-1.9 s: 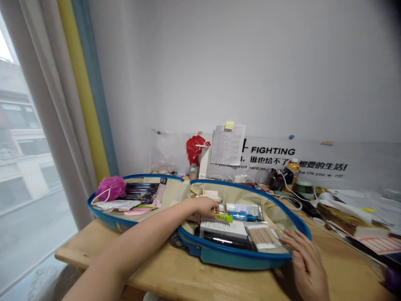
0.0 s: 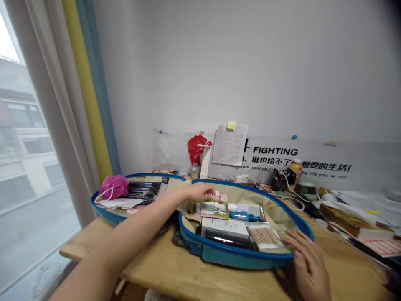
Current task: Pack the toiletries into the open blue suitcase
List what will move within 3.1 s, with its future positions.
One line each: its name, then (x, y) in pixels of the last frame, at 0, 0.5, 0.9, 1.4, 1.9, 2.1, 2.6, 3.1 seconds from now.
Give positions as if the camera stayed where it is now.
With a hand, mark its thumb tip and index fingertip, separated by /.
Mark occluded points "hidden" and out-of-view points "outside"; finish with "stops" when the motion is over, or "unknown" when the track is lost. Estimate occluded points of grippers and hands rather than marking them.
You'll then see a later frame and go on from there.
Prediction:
pale pink sachet: (217, 197) (216, 207) (214, 209) stops
green sachet: hidden hidden hidden (152, 206) (176, 180) (214, 200) (219, 218) (212, 220)
left hand: (213, 198)/(213, 197) (209, 206)/(214, 205) (160, 193)/(163, 193) (142, 209)/(150, 207) (179, 179)/(183, 177) (210, 200)/(217, 199) (214, 222)/(221, 217) (170, 187)/(170, 186)

